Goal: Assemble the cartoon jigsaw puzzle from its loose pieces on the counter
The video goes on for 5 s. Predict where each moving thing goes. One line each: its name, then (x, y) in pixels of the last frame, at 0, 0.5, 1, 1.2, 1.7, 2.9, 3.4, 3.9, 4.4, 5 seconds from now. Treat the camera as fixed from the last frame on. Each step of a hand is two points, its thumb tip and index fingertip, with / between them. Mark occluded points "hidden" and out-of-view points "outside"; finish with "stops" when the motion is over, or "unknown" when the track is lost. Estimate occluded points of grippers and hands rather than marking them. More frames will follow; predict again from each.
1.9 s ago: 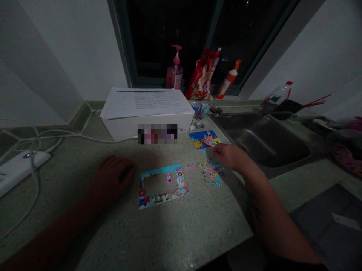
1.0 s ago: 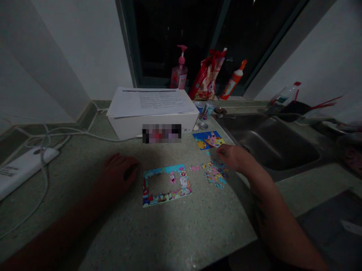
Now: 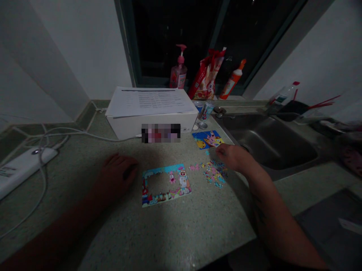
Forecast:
pink jigsaw piece: (214, 146) (214, 147) (214, 147) (214, 147) (216, 146) (213, 169) (213, 169) (214, 168) (200, 164) (185, 170)
right hand: (218, 153)/(216, 154) (219, 153)/(216, 154) (216, 154)/(216, 156) (217, 155)/(217, 156) (218, 150)/(216, 151) (214, 171)/(212, 170) (214, 171)/(215, 170) (214, 171)/(215, 172) (200, 166)/(201, 166) (186, 171)/(186, 171)

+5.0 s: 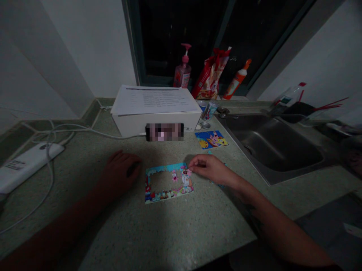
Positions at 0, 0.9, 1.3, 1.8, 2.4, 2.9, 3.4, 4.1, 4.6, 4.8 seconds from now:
pink jigsaw piece: (187, 169) (199, 174) stops
right hand: (189, 169)/(189, 170) (199, 171)/(198, 173) (199, 166)/(196, 166) (197, 168)/(194, 168) (194, 167)/(197, 169) (196, 165)/(197, 168) (208, 161)/(204, 162) (201, 168)/(196, 163) (201, 169)/(199, 165) (201, 168)/(200, 165)

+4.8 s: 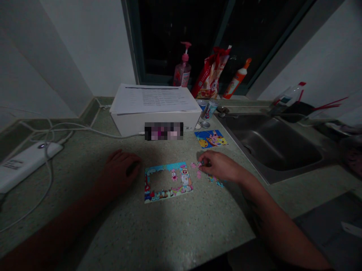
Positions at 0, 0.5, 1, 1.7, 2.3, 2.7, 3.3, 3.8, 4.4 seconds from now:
pink jigsaw piece: (200, 165) (199, 166) (187, 167) (179, 173) (178, 174) (179, 177) stops
right hand: (200, 168)/(199, 165) (202, 166)/(201, 167) (188, 169)/(188, 169) (180, 174)/(178, 176) (180, 173)/(178, 174) (180, 180)/(174, 174) (181, 179)/(177, 175) (181, 179)/(177, 175) (181, 176)/(179, 179)

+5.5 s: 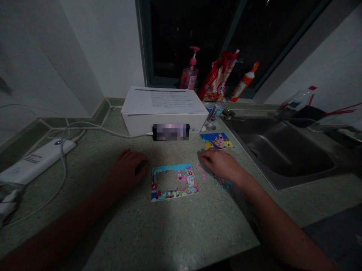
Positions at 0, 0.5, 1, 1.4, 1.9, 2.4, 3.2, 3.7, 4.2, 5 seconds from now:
right hand: (203, 158)/(200, 162) (204, 160)/(199, 163) (205, 158)/(201, 161) (205, 159)/(201, 160) (205, 159)/(200, 160) (221, 148)/(216, 149) (229, 155)/(226, 158) (223, 158)/(222, 162) (219, 156)/(214, 154) (214, 160)/(210, 160)

